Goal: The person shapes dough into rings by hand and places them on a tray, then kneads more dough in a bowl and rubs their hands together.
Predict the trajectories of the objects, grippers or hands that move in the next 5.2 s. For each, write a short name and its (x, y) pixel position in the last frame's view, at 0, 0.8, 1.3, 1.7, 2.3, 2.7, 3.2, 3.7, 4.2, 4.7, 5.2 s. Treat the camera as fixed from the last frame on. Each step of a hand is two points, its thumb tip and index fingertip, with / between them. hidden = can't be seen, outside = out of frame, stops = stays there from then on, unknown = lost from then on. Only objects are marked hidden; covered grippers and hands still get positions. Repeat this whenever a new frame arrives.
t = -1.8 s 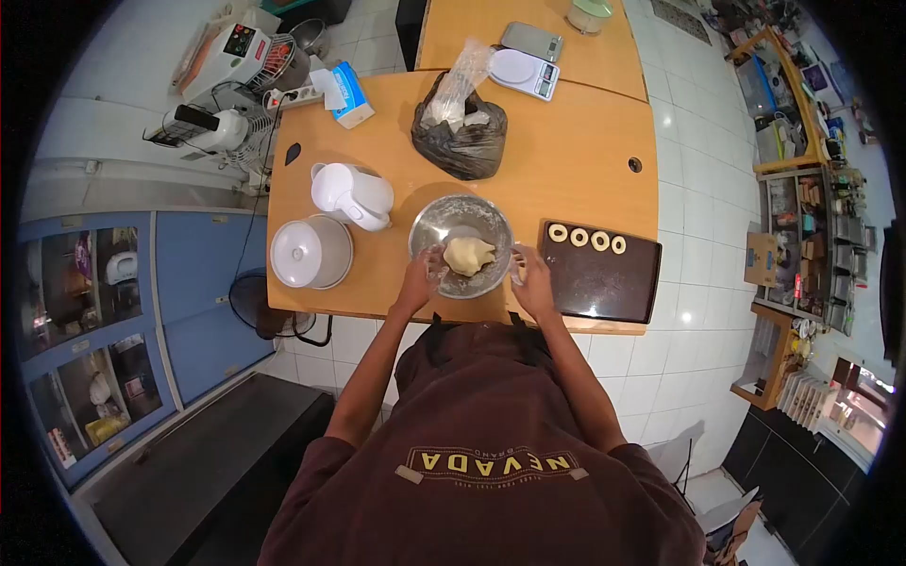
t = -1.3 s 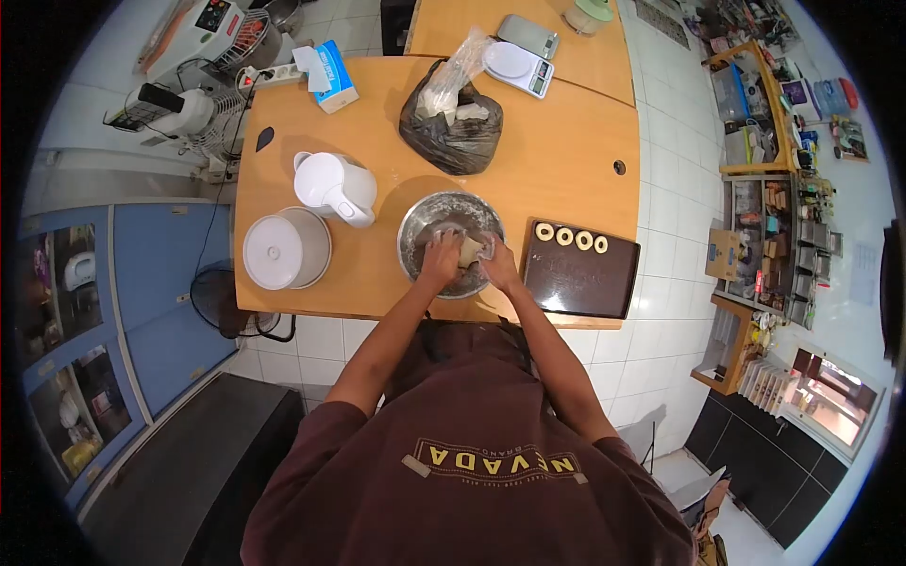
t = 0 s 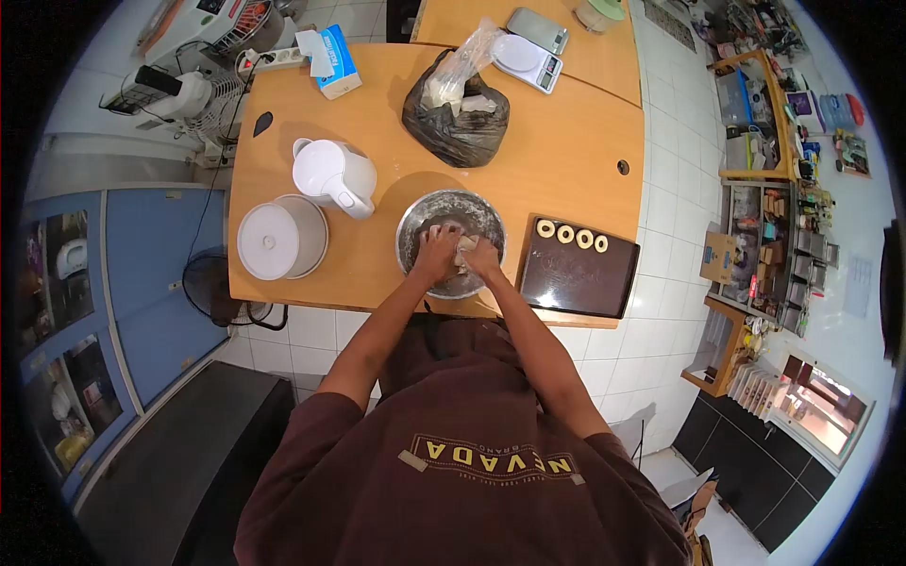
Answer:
small piece of dough: hidden hidden hidden hidden hidden hidden (495, 259) (518, 252) (471, 270) (523, 293) (567, 295)
left hand: (455, 260)/(458, 231) (454, 261)/(461, 234) (461, 265)/(463, 234) (467, 263)/(462, 230) (468, 260)/(471, 230) (469, 259)/(471, 231) (471, 260)/(469, 231) (476, 254)/(468, 226) (454, 212)/(503, 213) (495, 227)/(551, 228) (541, 242)/(585, 242)
right hand: (458, 249)/(465, 240) (465, 253)/(471, 241) (471, 256)/(477, 245) (477, 259)/(483, 248) (473, 254)/(480, 239) (477, 257)/(485, 248) (491, 265)/(494, 258) (513, 258)/(516, 246) (481, 284)/(486, 263) (546, 313)/(545, 286) (580, 324)/(582, 309)

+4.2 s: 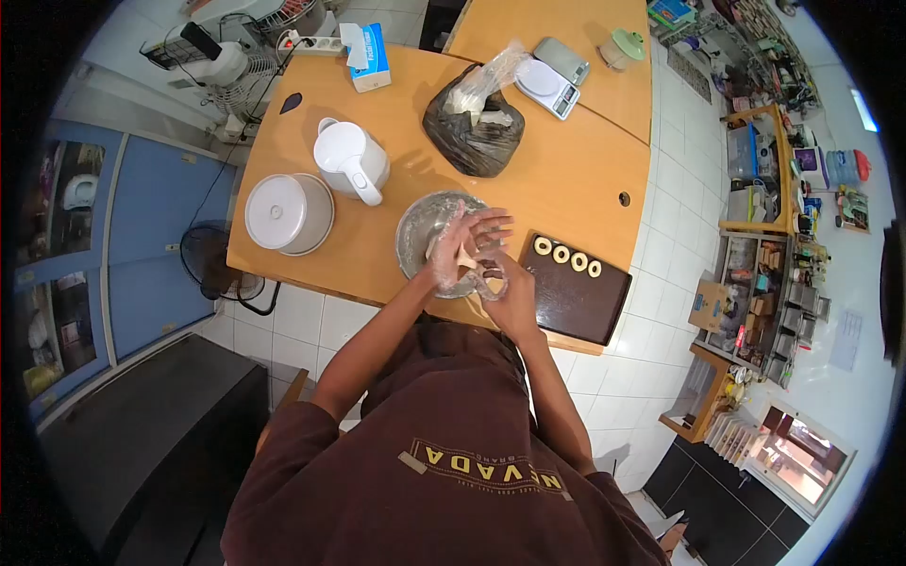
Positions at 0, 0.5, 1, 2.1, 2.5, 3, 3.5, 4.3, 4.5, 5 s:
small piece of dough: (467, 260) (514, 287) (556, 295) (592, 332) (602, 340) (592, 337) (582, 333) (581, 334) (579, 333) (577, 341)
left hand: (459, 202)/(504, 212) (496, 220)/(548, 229) (537, 240)/(579, 248) (577, 275)/(621, 261) (590, 277)/(635, 266) (583, 281)/(622, 263) (570, 271)/(618, 267) (561, 269)/(606, 266) (559, 271)/(606, 267) (570, 278)/(614, 280)
right hand: (475, 275)/(482, 255) (534, 309)/(536, 280) (566, 327)/(569, 310) (603, 336)/(606, 325) (657, 328)/(665, 301) (618, 285)/(633, 250) (657, 294)/(635, 272) (592, 349)/(598, 333) (592, 343)/(598, 330) (587, 359)/(593, 341)

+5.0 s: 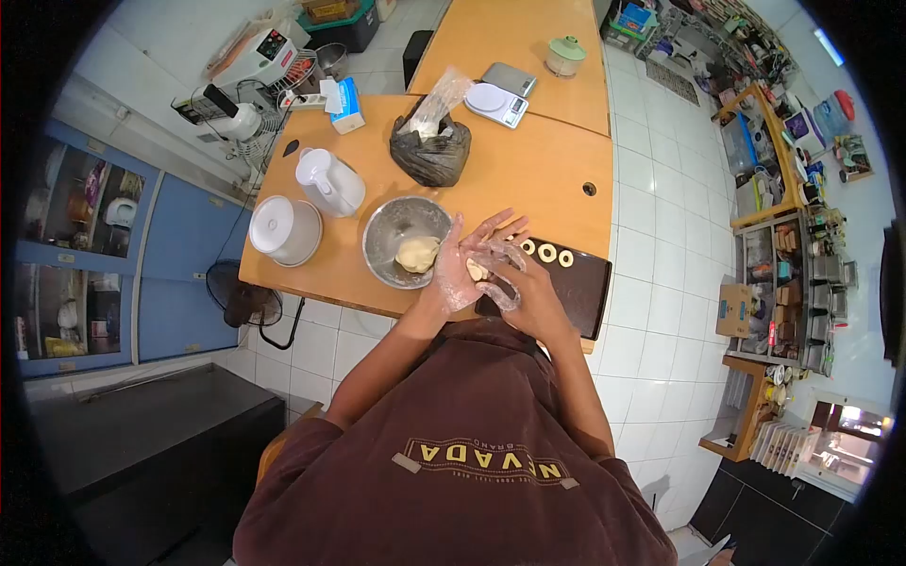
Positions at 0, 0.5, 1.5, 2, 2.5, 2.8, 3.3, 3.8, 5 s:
small piece of dough: (477, 270) (477, 274) (474, 267) (492, 271) (500, 268) (504, 266) (497, 262) (494, 267) (490, 271)
left hand: (458, 210)/(514, 212) (467, 219)/(519, 224) (461, 209)/(513, 213) (478, 209)/(529, 215) (474, 208)/(525, 209) (479, 201)/(540, 202) (470, 203)/(530, 205) (472, 210)/(527, 214) (471, 216)/(523, 221)
right hand: (489, 286)/(481, 258) (496, 292)/(481, 272) (481, 281)/(477, 263) (517, 225)/(526, 183) (515, 208)/(528, 172) (561, 208)/(552, 180) (506, 276)/(500, 251) (507, 284)/(500, 260) (500, 286)/(494, 262)

